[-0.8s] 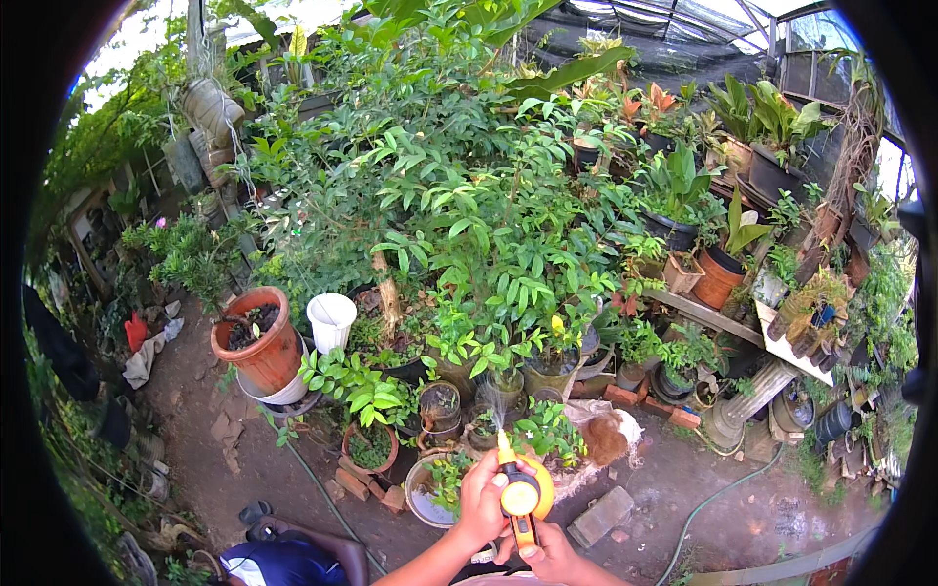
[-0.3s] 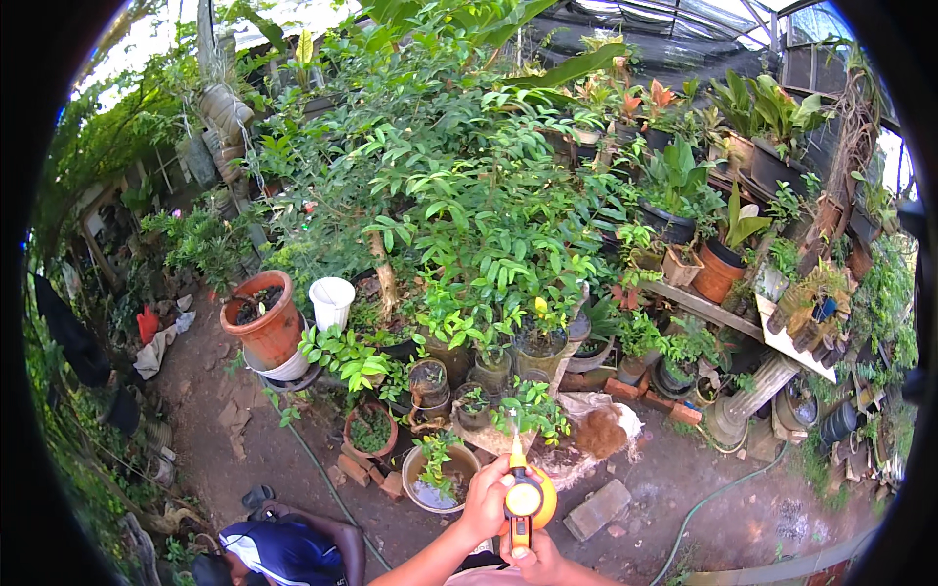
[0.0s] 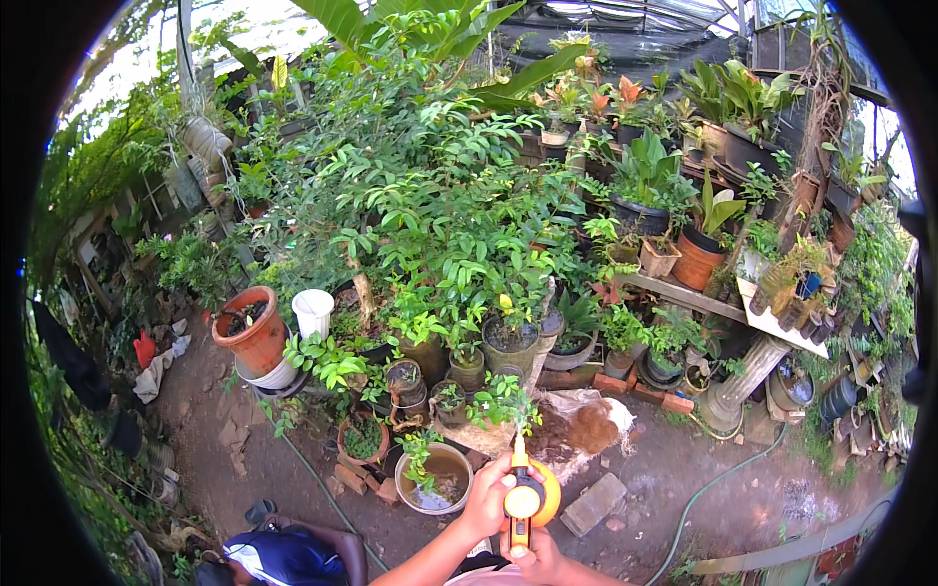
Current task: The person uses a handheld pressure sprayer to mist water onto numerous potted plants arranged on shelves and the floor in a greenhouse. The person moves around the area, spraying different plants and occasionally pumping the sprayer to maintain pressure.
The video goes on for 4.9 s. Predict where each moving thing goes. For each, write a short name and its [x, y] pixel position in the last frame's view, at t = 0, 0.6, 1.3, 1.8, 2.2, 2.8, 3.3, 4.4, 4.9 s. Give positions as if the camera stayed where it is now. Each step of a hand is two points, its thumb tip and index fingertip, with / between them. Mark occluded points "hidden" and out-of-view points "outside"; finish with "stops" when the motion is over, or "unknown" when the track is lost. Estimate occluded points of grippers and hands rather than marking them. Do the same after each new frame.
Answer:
orange handheld pressure sprayer: [531, 492] [523, 527] [524, 544] [472, 550] [469, 562] [404, 521] [386, 522] [417, 495] [401, 499]
left hand: [510, 478]/[531, 471] [494, 509]/[513, 504] [487, 525]/[509, 519] [443, 526]/[460, 515] [446, 533]/[469, 534] [372, 512]/[400, 502] [358, 499]/[377, 496] [383, 474]/[371, 463] [379, 462]/[383, 454]
right hand: [511, 548]/[496, 540] [517, 570]/[514, 578] [528, 576]/outside [469, 566]/[469, 578] [463, 570]/[463, 584] [401, 571]/[419, 573] [386, 547]/[391, 559] [414, 503]/[420, 515] [407, 508]/[410, 521]

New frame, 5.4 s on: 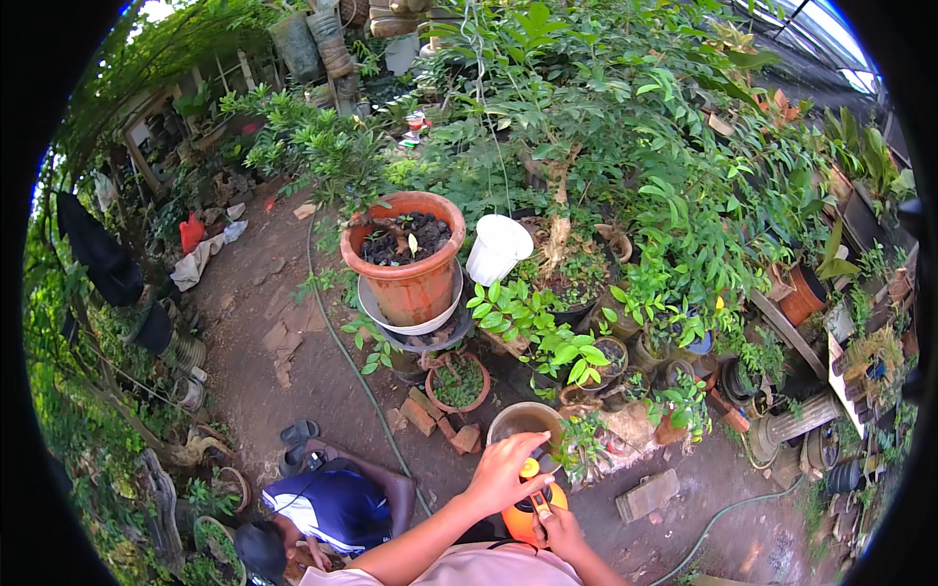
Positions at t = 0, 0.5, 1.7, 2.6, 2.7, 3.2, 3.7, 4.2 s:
orange handheld pressure sprayer: [535, 505] [573, 482] [616, 408] [688, 456] [700, 473] [696, 498] [692, 513] [699, 529]
left hand: [546, 471]/[543, 439] [514, 452]/[527, 443] [582, 455]/[553, 374] [604, 485]/[614, 427] [603, 485]/[614, 435] [614, 493]/[622, 470] [645, 499]/[652, 482] [705, 519]/[718, 483]
right hand: [542, 509]/[536, 523] [615, 535]/[587, 534] [637, 506]/[608, 487] [728, 533]/[691, 519] [732, 531]/[695, 521] [728, 522]/[696, 527] [715, 525]/[692, 536] [683, 551]/[677, 533]

